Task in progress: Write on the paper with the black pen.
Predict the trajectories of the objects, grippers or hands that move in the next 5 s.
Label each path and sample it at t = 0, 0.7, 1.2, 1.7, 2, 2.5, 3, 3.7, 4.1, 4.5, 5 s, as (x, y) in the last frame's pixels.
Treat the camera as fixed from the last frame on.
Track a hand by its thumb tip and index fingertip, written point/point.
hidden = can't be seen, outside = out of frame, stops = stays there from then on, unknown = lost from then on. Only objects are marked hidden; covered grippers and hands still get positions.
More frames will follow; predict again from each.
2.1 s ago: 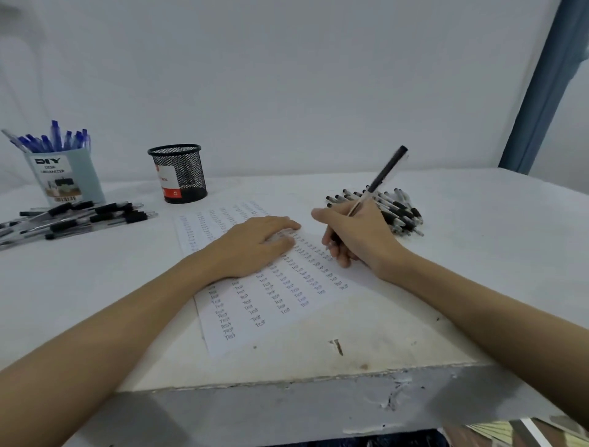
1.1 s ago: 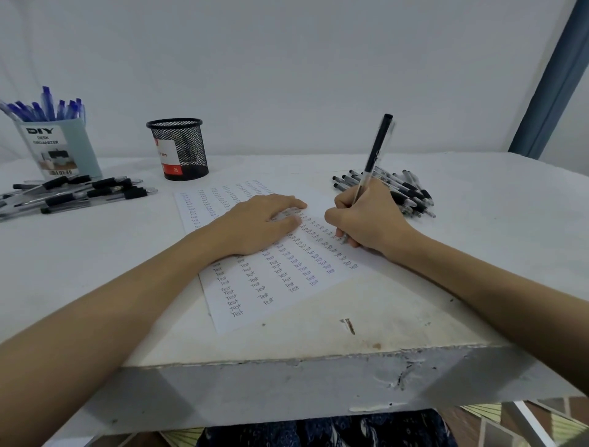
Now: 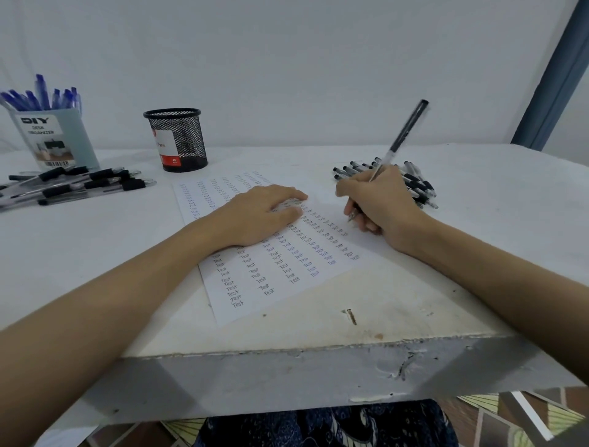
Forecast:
black ballpoint pen: (388, 158) (362, 186) (384, 166) (403, 174) hidden hidden hidden hidden hidden hidden hidden
black ballpoint pen: hidden hidden hidden hidden hidden hidden (88, 192) (198, 123) (350, 133) (367, 160) (381, 163)
left hand: (302, 207)/(310, 196) (300, 207)/(309, 196) (301, 206)/(310, 197) (301, 206)/(310, 196) (295, 193)/(301, 187) (24, 222)/(41, 218) outside/(10, 231) (7, 235)/(26, 227) (256, 233)/(262, 226) (285, 227)/(296, 205) (297, 209)/(307, 198)
right hand: (339, 192)/(346, 204) (351, 166)/(335, 177) (373, 151)/(362, 163) (390, 176)/(398, 174) (370, 154)/(371, 162) (107, 173)/(107, 169) (53, 188)/(46, 179) (187, 145)/(180, 137) (395, 47)/(364, 138) (341, 126)/(306, 152) (330, 174)/(336, 208)

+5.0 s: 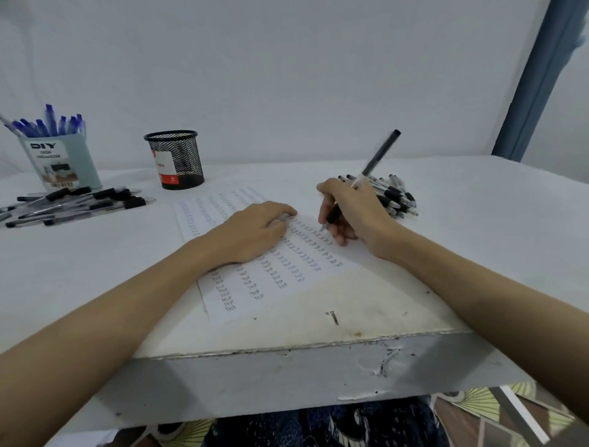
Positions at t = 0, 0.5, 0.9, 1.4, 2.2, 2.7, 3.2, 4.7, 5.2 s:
black ballpoint pen: (362, 178) (355, 184) (351, 184) (354, 183) (371, 177) (354, 194) (349, 182) hidden hidden
black ballpoint pen: hidden hidden hidden hidden hidden hidden hidden (74, 216) (84, 180)
left hand: (287, 221)/(298, 211) (284, 222)/(298, 210) (284, 222)/(299, 210) (284, 222)/(298, 210) (284, 221)/(298, 209) (284, 220)/(298, 208) (284, 221)/(299, 209) outside/(24, 243) outside/(25, 240)
right hand: (316, 189)/(322, 219) (330, 212)/(348, 215) (330, 213)/(347, 215) (332, 212)/(346, 215) (333, 200)/(337, 208) (343, 168)/(336, 192) (346, 186)/(348, 195) (81, 209)/(75, 203) (77, 182)/(68, 163)

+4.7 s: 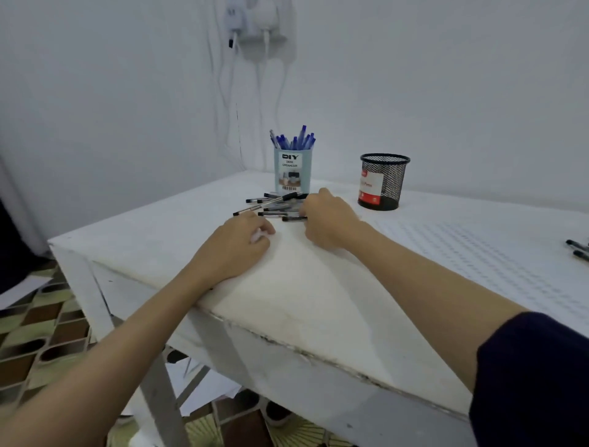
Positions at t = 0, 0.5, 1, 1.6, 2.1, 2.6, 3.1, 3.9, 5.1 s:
black ballpoint pen: (305, 218) (325, 192) (561, 195) outside outside outside outside outside outside
left hand: (262, 236)/(273, 233) (262, 235)/(275, 231) (419, 257)/(433, 255) (523, 278)/(536, 274) stops
right hand: (313, 214)/(306, 207) (322, 192)/(318, 175) (569, 124)/outside outside outside outside outside outside outside

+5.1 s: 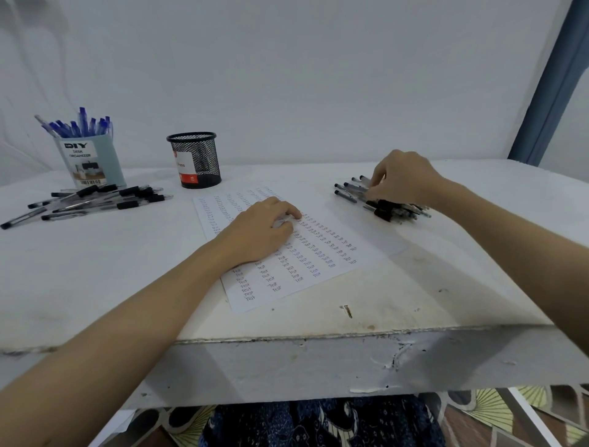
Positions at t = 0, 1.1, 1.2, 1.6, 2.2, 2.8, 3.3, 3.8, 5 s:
black ballpoint pen: hidden hidden hidden (107, 205) (119, 190) (238, 150) (350, 165) (381, 189) (379, 187)
left hand: (289, 219)/(303, 214) (96, 219)/(110, 213) (63, 226)/(80, 220) (48, 235)/(65, 230) (45, 235)/(62, 231) (185, 226)/(201, 224) (271, 221)/(284, 213) (316, 237)/(312, 218) (312, 237)/(310, 220)
right hand: (373, 189)/(377, 191) (157, 188)/(160, 190) (133, 196)/(128, 194) (110, 204)/(108, 200) (127, 193)/(116, 184) (223, 79)/(250, 147) (340, 109)/(335, 161) (327, 200)/(340, 220) (354, 219)/(373, 217)

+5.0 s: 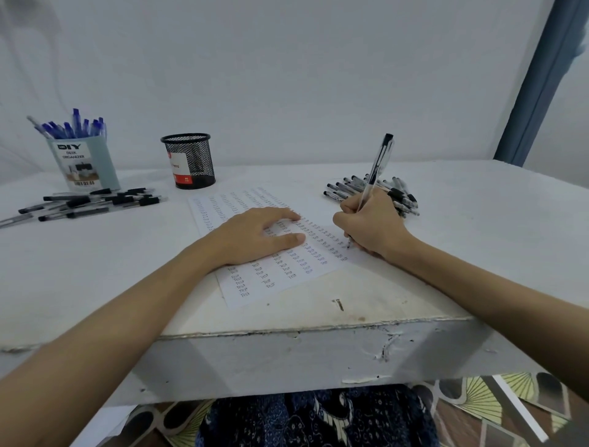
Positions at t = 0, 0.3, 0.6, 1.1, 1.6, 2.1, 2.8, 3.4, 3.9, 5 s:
black ballpoint pen: (369, 187) (368, 188) (368, 187) (369, 186) (369, 186) (369, 203) (374, 185) (390, 189) hidden hidden
left hand: (305, 235)/(303, 219) (305, 234)/(303, 218) (303, 234)/(303, 218) (304, 234)/(304, 219) (303, 234)/(304, 219) (305, 234)/(303, 218) (304, 235)/(303, 219) (304, 233)/(303, 216) (194, 212)/(199, 206) (42, 240)/(50, 237)
right hand: (346, 217)/(363, 216) (344, 217)/(362, 218) (344, 218)/(362, 216) (347, 217)/(358, 219) (347, 215)/(362, 216) (357, 173)/(353, 198) (359, 182)/(364, 190) (363, 188)/(376, 181) (251, 159)/(257, 165) (99, 210)/(91, 205)

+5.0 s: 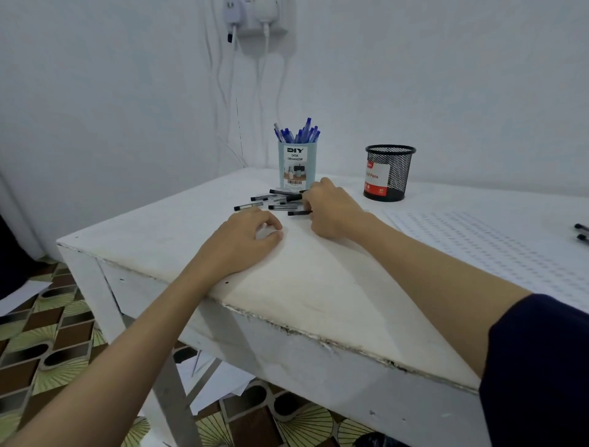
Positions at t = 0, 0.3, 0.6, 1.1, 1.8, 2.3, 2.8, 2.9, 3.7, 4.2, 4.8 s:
black ballpoint pen: (311, 212) (360, 178) (514, 197) outside outside outside outside outside outside outside outside
sheet of paper with writing: (479, 251) (479, 251) (479, 251) (479, 251) (487, 280) (495, 272) (513, 277) stops
left hand: (280, 229)/(282, 226) (288, 229)/(292, 228) (435, 266)/(435, 263) outside outside/(573, 258) outside outside outside outside outside outside
right hand: (316, 209)/(308, 203) (351, 175)/(342, 168) (482, 122)/(499, 186) outside outside outside outside outside outside outside outside

